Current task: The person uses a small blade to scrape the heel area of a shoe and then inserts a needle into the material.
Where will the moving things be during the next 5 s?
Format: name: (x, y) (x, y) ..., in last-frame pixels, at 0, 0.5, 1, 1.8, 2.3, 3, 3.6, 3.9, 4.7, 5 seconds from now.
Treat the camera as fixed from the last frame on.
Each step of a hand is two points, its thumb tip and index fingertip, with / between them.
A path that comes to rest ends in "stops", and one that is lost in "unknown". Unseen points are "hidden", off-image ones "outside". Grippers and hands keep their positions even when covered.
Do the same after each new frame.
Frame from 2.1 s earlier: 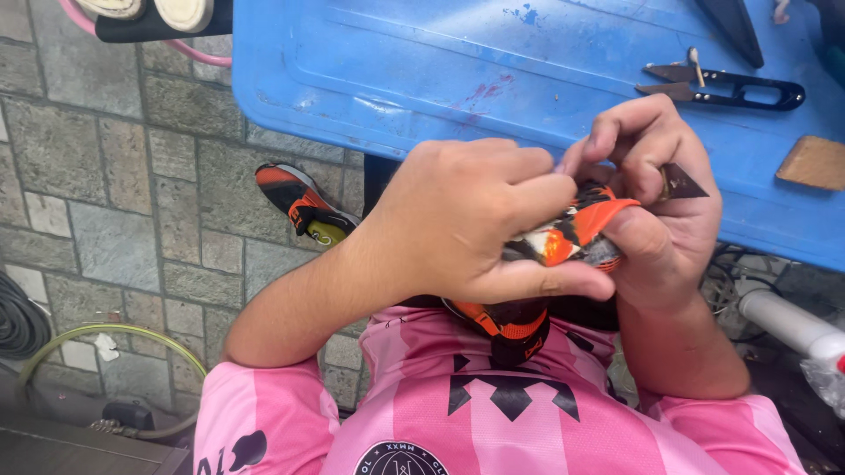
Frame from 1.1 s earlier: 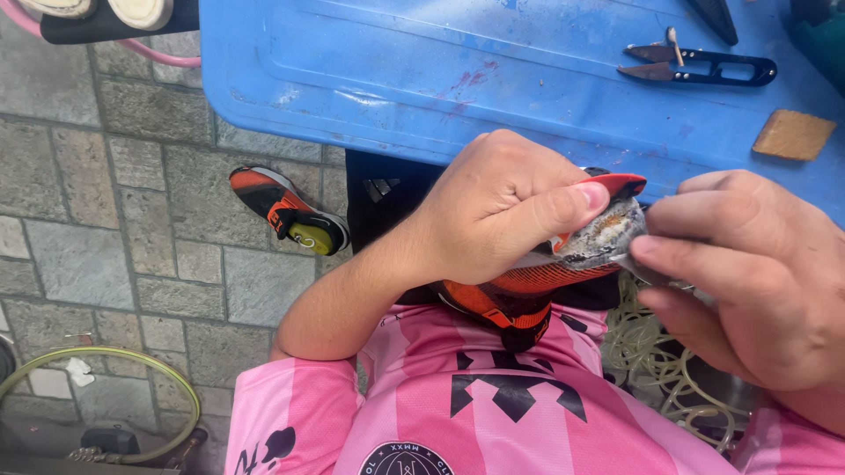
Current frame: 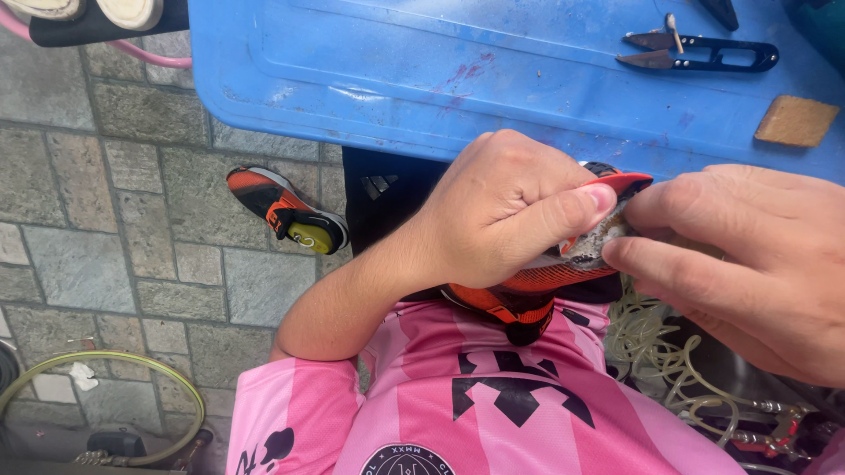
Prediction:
small pointed blade with yellow handle: (667, 240) (650, 231) (652, 245) (655, 266) hidden hidden (661, 276) (630, 276) (625, 284) hidden
left hand: (603, 198)/(589, 229) (594, 192)/(575, 232) (592, 189)/(571, 232) (591, 193)/(562, 238) (585, 196)/(578, 236) (583, 194)/(568, 235) (594, 197)/(569, 231) (595, 197)/(586, 234) (604, 198)/(573, 245) (602, 203)/(574, 246)
right hand: (641, 289)/(613, 242) (627, 278)/(605, 235) (612, 256)/(610, 221) (646, 265)/(634, 229) (637, 279)/(604, 236) (613, 259)/(607, 236) (641, 285)/(645, 236) (622, 278)/(606, 235) (629, 289)/(600, 242) (631, 286)/(602, 249)

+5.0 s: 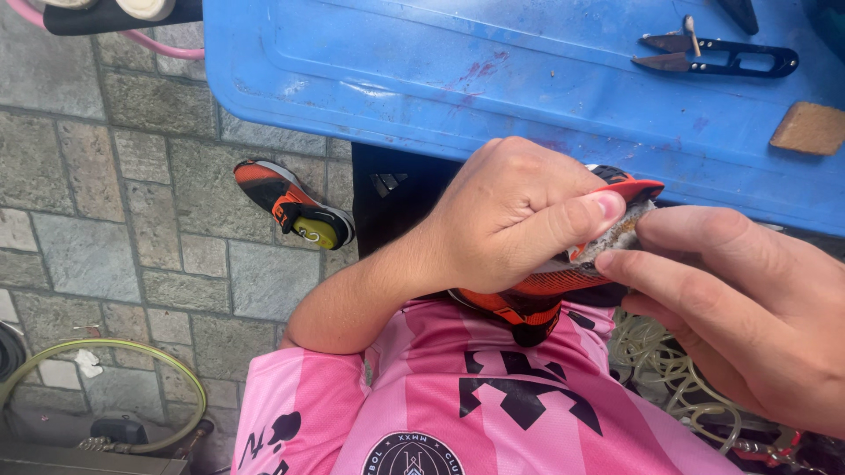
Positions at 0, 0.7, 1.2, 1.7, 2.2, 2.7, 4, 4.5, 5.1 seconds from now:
orange and black sneaker: (557, 281) (564, 285) (574, 285) (580, 286) (573, 286) (569, 284) (567, 280) stops
small pointed blade with yellow handle: hidden hidden hidden (680, 311) (668, 296) hidden (682, 277) (665, 284) (724, 215)
left hand: (617, 202)/(587, 246) (617, 222)/(592, 253) (623, 221)/(589, 252) (632, 224)/(568, 258) (625, 223)/(587, 253) (617, 215)/(581, 253) (607, 216)/(574, 255) stops
right hand: (643, 288)/(614, 250) (632, 294)/(624, 261) (626, 284)/(637, 258) (649, 315)/(659, 269) (651, 311)/(642, 258) (648, 310)/(623, 272) (669, 297)/(670, 245) (653, 298)/(638, 249) (643, 282)/(623, 252)

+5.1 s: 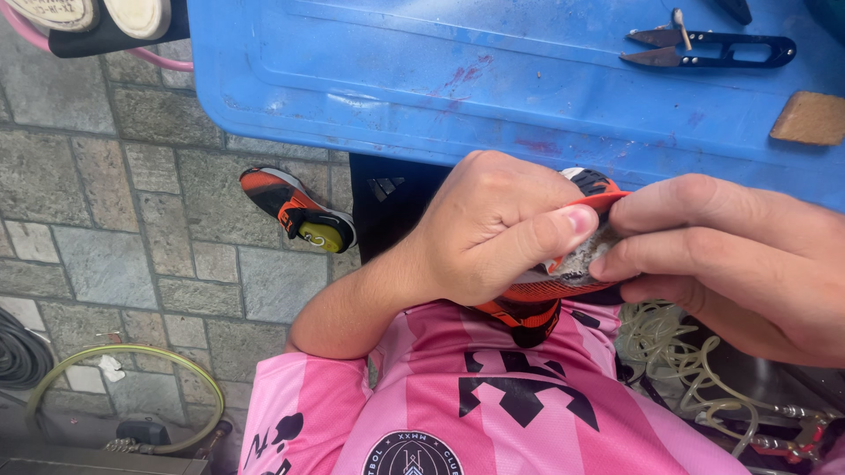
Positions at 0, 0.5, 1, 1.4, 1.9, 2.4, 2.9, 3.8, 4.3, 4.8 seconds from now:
orange and black sneaker: (545, 282) (527, 266) (442, 263) (461, 254) (463, 236) (461, 229) (457, 230) (458, 229) (456, 232) (464, 232)
small pointed blade with yellow handle: (710, 212) (766, 142) (577, 188) (635, 233) (629, 193) (554, 185) (547, 204) stops
left hand: (583, 216)/(560, 255) (543, 192)/(520, 239) (392, 180)/(391, 184) (469, 213)/(483, 177) (486, 124)/(508, 157) (500, 116)/(520, 150) (496, 130)/(515, 158) (482, 130)/(510, 156) stops
right hand: (632, 282)/(608, 253) (760, 164)/(707, 136) (539, 222)/(557, 194) (566, 229)/(611, 233) (639, 195)/(613, 200) (555, 174)/(572, 158) (553, 190)/(569, 188) (541, 201)/(565, 205) (535, 203)/(556, 199) (531, 198)/(558, 200)

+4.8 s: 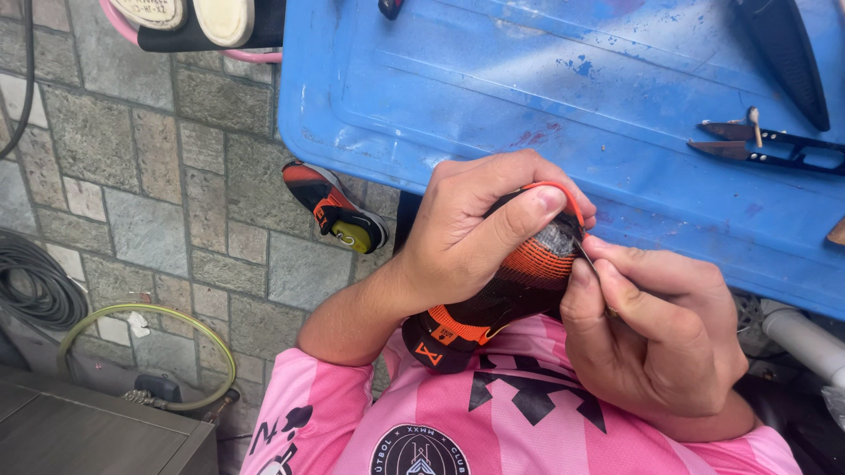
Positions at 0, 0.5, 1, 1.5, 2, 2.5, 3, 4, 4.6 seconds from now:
left hand: (551, 192)/(569, 212) (557, 190)/(575, 210) (560, 193)/(577, 217) (552, 191)/(568, 217) (547, 198)/(563, 223) (548, 195)/(567, 221) (551, 194)/(570, 222) (555, 205)/(573, 229) (568, 195)/(582, 214)
right hand: (579, 257)/(610, 269) (590, 248)/(620, 253) (601, 242)/(635, 258) (587, 235)/(609, 251) (569, 259)/(601, 260) (576, 253)/(608, 253) (591, 262)/(618, 264) (602, 258)/(640, 259) (586, 270)/(626, 273)

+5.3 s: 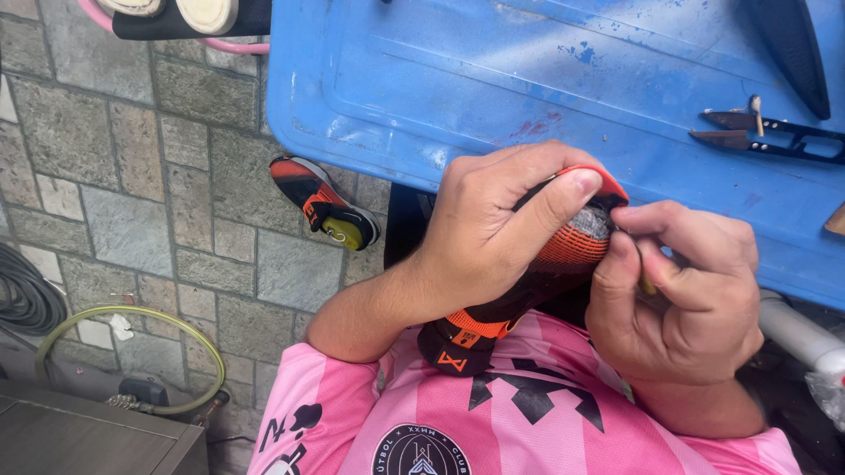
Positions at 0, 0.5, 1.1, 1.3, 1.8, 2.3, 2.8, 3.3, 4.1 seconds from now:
small pointed blade with yellow handle: (640, 269) (687, 235) (638, 258) (631, 252) (643, 251) (643, 244) (658, 274) (653, 274) (664, 239)
left hand: (583, 176)/(596, 190) (582, 190)/(594, 206) (585, 178)/(597, 194) (591, 176)/(608, 184) (605, 160)/(613, 166) (607, 159)/(614, 164) (604, 164)/(610, 177) (603, 167)/(610, 179) (592, 197)/(605, 215)
right hand: (618, 239)/(640, 263) (657, 203)/(693, 223) (617, 253)/(662, 256) (614, 252)/(654, 254) (629, 255)/(669, 251) (628, 243)/(674, 246) (625, 239)/(665, 256) (626, 238)/(647, 253) (689, 235)/(696, 233)

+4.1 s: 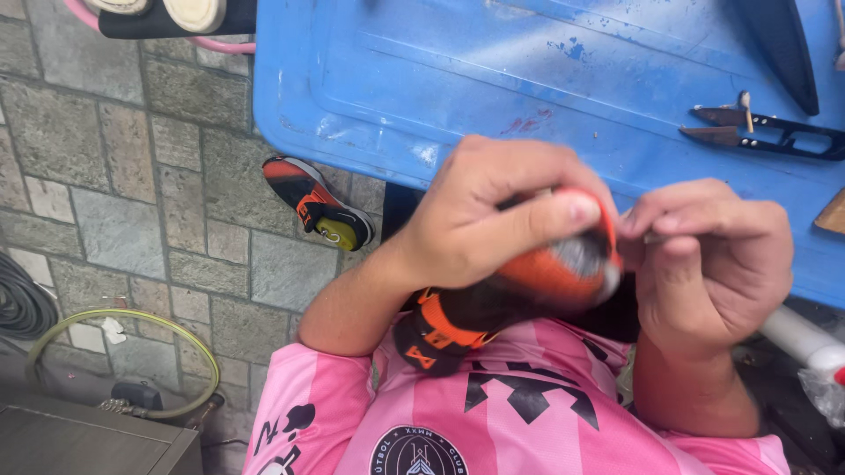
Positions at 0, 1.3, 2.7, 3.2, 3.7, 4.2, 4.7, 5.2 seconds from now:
small pointed blade with yellow handle: (655, 237) (629, 286) (604, 279) (610, 284) (626, 277) (610, 269) (596, 275) (600, 274)
left hand: (580, 197)/(594, 214) (619, 220)/(613, 253) (617, 223)/(615, 239) (610, 222)/(610, 242) (613, 214)/(614, 241) (621, 214)/(620, 232) (611, 218)/(612, 236) (612, 224)/(616, 235)
right hand: (678, 234)/(686, 231) (650, 289)/(688, 290) (632, 286)/(635, 275) (640, 275)/(638, 266) (650, 293)/(674, 282) (627, 272)/(646, 269) (617, 277)/(629, 271) (631, 276)/(634, 269)

